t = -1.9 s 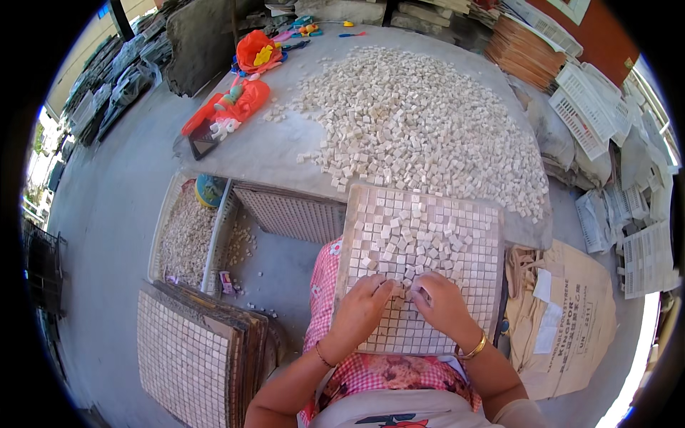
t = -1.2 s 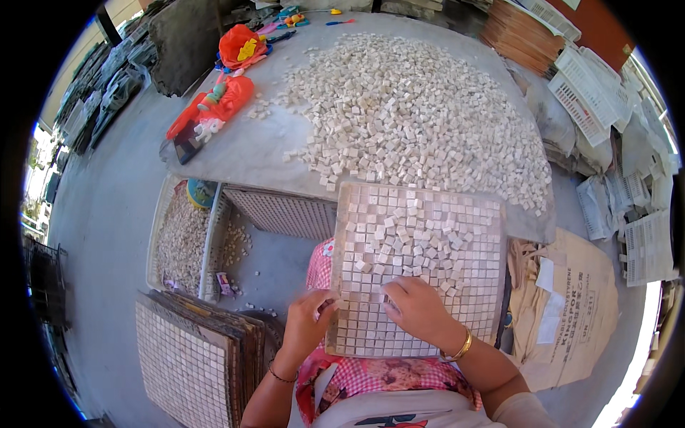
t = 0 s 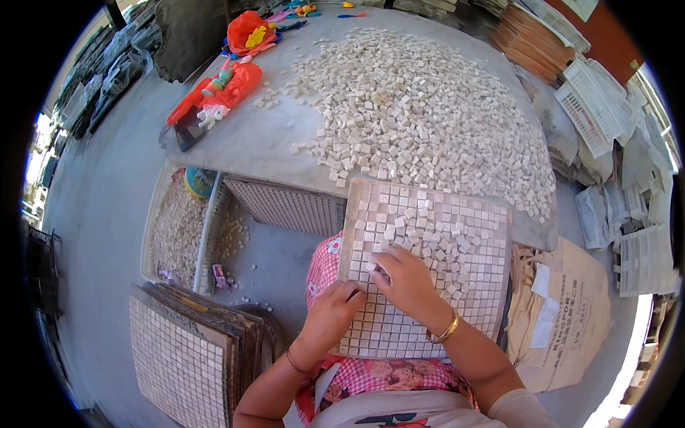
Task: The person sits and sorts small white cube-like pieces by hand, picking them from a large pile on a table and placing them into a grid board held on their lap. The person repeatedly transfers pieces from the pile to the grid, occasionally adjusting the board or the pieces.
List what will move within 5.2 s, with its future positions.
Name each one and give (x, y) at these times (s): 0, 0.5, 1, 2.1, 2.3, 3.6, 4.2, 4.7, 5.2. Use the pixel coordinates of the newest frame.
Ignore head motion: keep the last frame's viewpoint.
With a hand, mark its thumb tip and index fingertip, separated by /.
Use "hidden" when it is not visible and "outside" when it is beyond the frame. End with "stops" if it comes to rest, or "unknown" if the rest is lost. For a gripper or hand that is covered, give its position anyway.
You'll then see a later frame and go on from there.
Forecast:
left hand: (357, 305)/(362, 294) (339, 297)/(339, 291) (353, 293)/(355, 285) (373, 333)/(360, 293) (374, 335)/(363, 295) (374, 316)/(345, 277) (376, 311)/(352, 270) (384, 314)/(377, 275) (353, 297)/(352, 286)
right hand: (375, 275)/(376, 260) (359, 294)/(358, 280) (372, 273)/(375, 261) (389, 274)/(390, 262) (387, 274)/(389, 264) (375, 272)/(376, 261) (396, 291)/(398, 285) (409, 302)/(412, 294) (398, 317)/(403, 304)

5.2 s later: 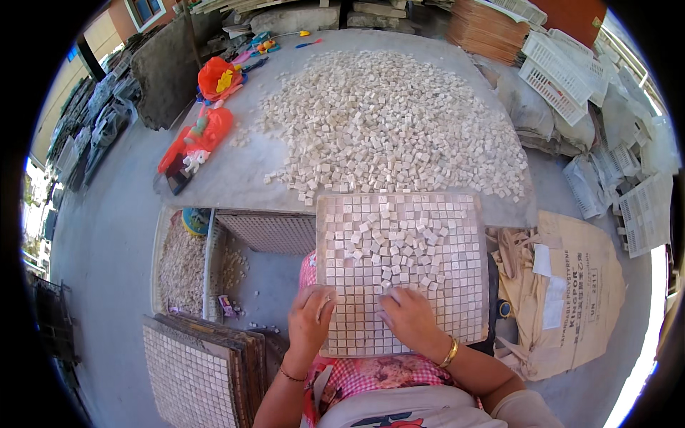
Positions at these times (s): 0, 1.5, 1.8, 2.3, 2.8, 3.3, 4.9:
left hand: (335, 303)/(332, 292) (356, 256)/(355, 248) (331, 256)/(326, 246) (336, 255)/(332, 242) (332, 249)/(330, 244) (334, 243)/(332, 239) (328, 216)/(328, 210)
right hand: (382, 317)/(383, 303) (370, 265)/(366, 252) (362, 262)/(361, 248) (353, 259)/(351, 252) (366, 249)/(363, 235) (342, 233)/(340, 221) (351, 234)/(352, 229)

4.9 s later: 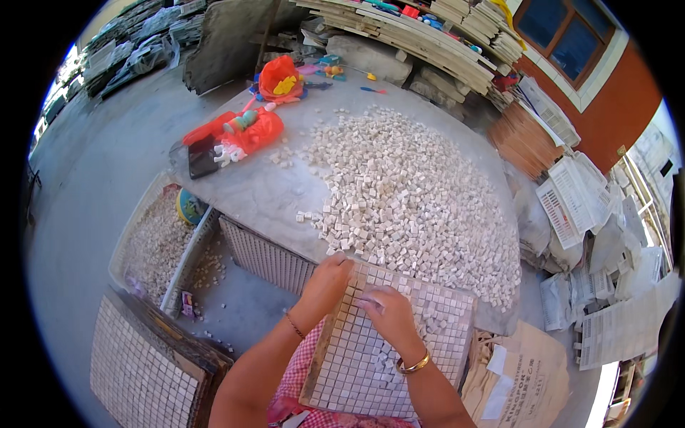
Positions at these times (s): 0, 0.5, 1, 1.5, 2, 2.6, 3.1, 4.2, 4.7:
left hand: (347, 276)/(349, 271) (347, 290)/(353, 274) (371, 328)/(376, 313) (372, 338)/(376, 328) (378, 322)/(382, 313) (368, 301)/(371, 292) (353, 267)/(356, 262) (342, 262)/(342, 255) (352, 262)/(354, 258)
right hand: (364, 301)/(366, 297) (398, 332)/(400, 324) (389, 333)/(385, 320) (394, 331)/(393, 320) (389, 320)/(391, 308) (389, 315)/(391, 304) (376, 281)/(376, 270) (363, 264)/(364, 264) (372, 266)/(370, 262)

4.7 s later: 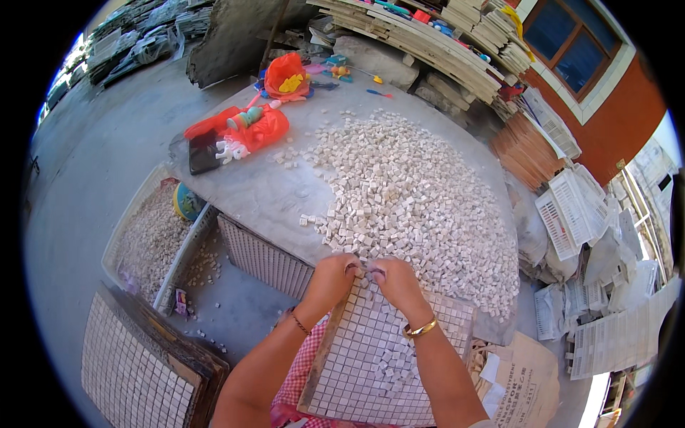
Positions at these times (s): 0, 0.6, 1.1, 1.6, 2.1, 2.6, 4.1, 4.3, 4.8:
small white square tile: hidden hidden (346, 285) (314, 328) (320, 340) (322, 341) (331, 345) (330, 347) (329, 350)
left hand: (355, 269)/(358, 265) (356, 273)/(358, 266) (343, 288)/(346, 278) (316, 332)/(315, 321) (322, 343)/(321, 335) (323, 344)/(322, 335) (330, 348)/(331, 339) (329, 351)/(330, 341) (328, 355)/(328, 345)
right hand: (375, 274)/(373, 270) (365, 283)/(364, 275) (367, 282)/(371, 283) (368, 284)/(373, 283) (364, 283)/(364, 278) (362, 284)/(363, 274) (372, 291)/(375, 290) (373, 294)/(375, 293) (371, 307)/(375, 304)

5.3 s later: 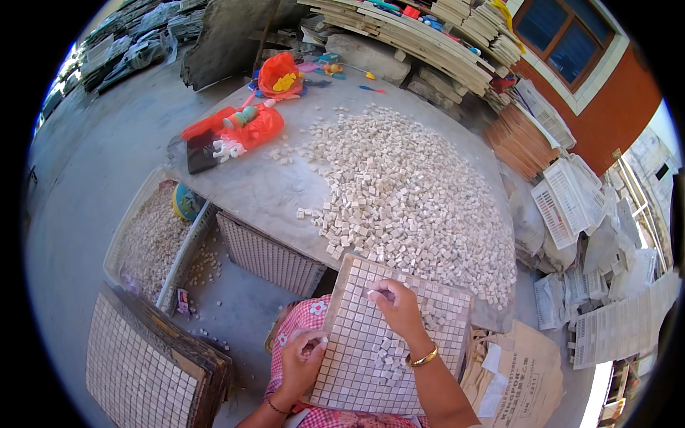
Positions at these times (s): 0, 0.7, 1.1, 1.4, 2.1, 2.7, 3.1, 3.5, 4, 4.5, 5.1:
left hand: (324, 345)/(324, 334) (358, 302)/(360, 293) (352, 293)/(356, 285) (347, 289)/(348, 287) (371, 333)/(372, 336) (139, 255)/(149, 250) (238, 330)/(242, 316) (349, 342)/(346, 312) (361, 321)/(355, 283) (359, 322)/(351, 283) (382, 336)/(383, 302)
right hand: (373, 295)/(375, 291) (403, 361)/(399, 358) (395, 369)/(392, 366) (404, 367)/(399, 364) (396, 372)/(393, 361) (382, 302)/(382, 297) (382, 299)/(386, 292) (392, 291)/(394, 284) (386, 300)/(390, 292) (392, 301)/(394, 292) (401, 292)/(402, 285)

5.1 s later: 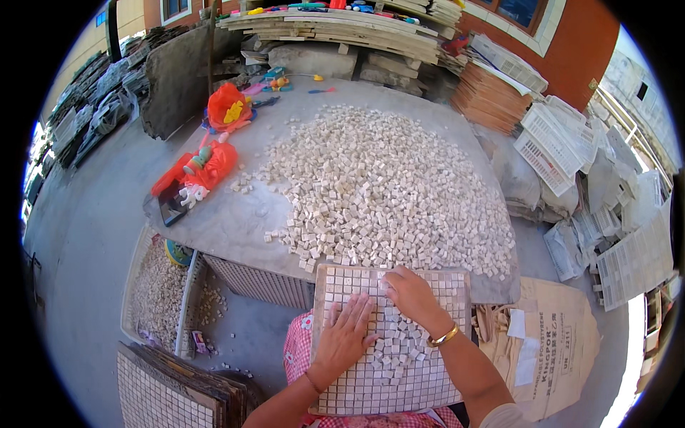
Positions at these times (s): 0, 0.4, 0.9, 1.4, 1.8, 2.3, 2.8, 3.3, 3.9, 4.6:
left hand: (378, 336)/(370, 302) (375, 335)/(376, 307) (369, 331)/(371, 306) (366, 333)/(368, 307) (376, 298)/(380, 283) (378, 278)/(377, 274) (368, 277)/(373, 272) (370, 291)/(378, 272) (378, 302)/(381, 275) (378, 318)/(382, 306)
right hand: (387, 288)/(386, 281) (378, 278)/(378, 274) (384, 306)/(384, 296) (391, 272)/(392, 273) (392, 283)/(395, 280) (388, 276)/(390, 276) (380, 276)/(384, 274) (390, 272)/(392, 270) (417, 290)/(418, 287) (404, 302)/(407, 298)

